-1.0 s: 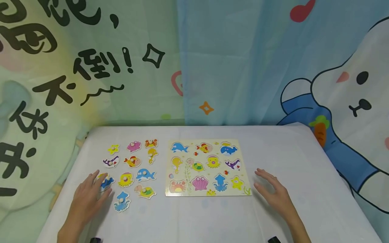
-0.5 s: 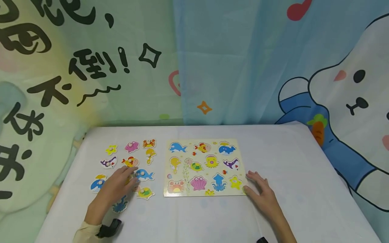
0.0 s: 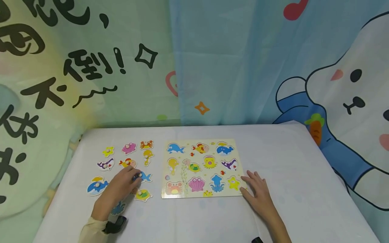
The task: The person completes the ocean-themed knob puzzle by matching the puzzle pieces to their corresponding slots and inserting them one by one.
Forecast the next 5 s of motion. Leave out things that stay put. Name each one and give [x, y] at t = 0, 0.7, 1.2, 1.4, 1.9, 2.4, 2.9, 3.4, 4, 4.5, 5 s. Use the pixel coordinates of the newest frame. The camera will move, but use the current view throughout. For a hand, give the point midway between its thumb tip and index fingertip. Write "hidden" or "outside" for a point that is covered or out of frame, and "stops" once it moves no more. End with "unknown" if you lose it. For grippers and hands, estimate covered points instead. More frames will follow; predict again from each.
light blue dolphin puzzle piece: [143, 177] [144, 177] [144, 176] [144, 176] [158, 162] [177, 148] [178, 149] [178, 149] [176, 147] stops
left hand: [152, 174] [153, 174] [153, 174] [153, 173] [166, 160] [183, 148] [185, 147] [184, 148] [187, 145] [151, 143] [137, 166]

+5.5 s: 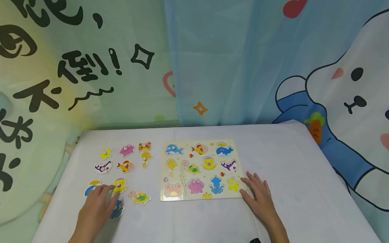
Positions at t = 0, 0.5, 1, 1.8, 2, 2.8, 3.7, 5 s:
blue squid puzzle piece: [117, 209] [117, 208] [118, 208] [121, 207] [123, 207] [152, 206] [187, 201] [219, 186]
left hand: [127, 190] [129, 207] [128, 207] [131, 205] [134, 205] [162, 203] [193, 199] [225, 182]

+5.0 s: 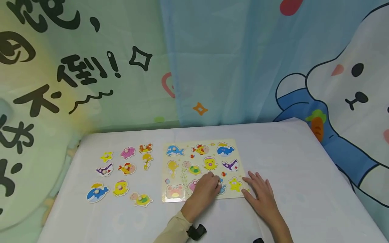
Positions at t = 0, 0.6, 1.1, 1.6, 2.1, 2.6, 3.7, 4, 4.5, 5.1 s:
red and yellow fish puzzle piece: [127, 169] [127, 169] [127, 169] [127, 169] [127, 169] [127, 169] [128, 168] [128, 168] [133, 163] [166, 158]
left hand: [227, 182] [230, 184] [231, 185] [229, 186] [208, 174] [188, 166] [140, 166] [139, 166] [144, 161] [175, 156]

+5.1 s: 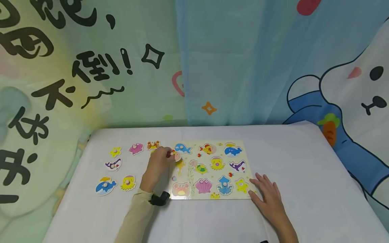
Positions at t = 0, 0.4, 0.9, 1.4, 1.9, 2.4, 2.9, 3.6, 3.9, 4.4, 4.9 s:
red and yellow fish puzzle piece: [173, 156] [194, 157] [209, 150] [210, 150] [211, 149] [210, 149] stops
left hand: [182, 154] [200, 156] [214, 150] [216, 149] [221, 150] [223, 151] [220, 153] [196, 195] [184, 203] [136, 186] [118, 186]

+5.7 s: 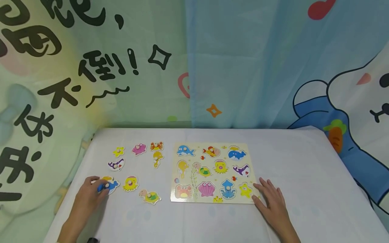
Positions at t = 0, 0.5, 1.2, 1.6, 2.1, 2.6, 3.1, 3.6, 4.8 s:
blue spouting whale puzzle piece: [108, 185] [107, 186] [121, 180] [144, 176] [162, 169] [197, 163] [223, 159] [238, 154] [239, 153]
left hand: [119, 185] [119, 184] [133, 180] [154, 175] [172, 169] [205, 164] [229, 159] [242, 155] [246, 154]

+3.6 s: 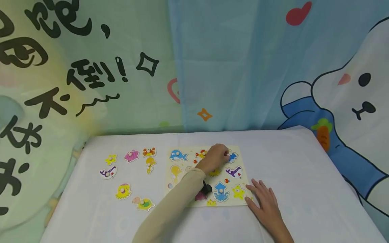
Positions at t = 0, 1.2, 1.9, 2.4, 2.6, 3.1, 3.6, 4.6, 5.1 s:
left hand: [234, 157] [238, 155] [239, 149] [240, 148] [234, 155] [200, 207] [175, 228] [142, 152] [143, 152]

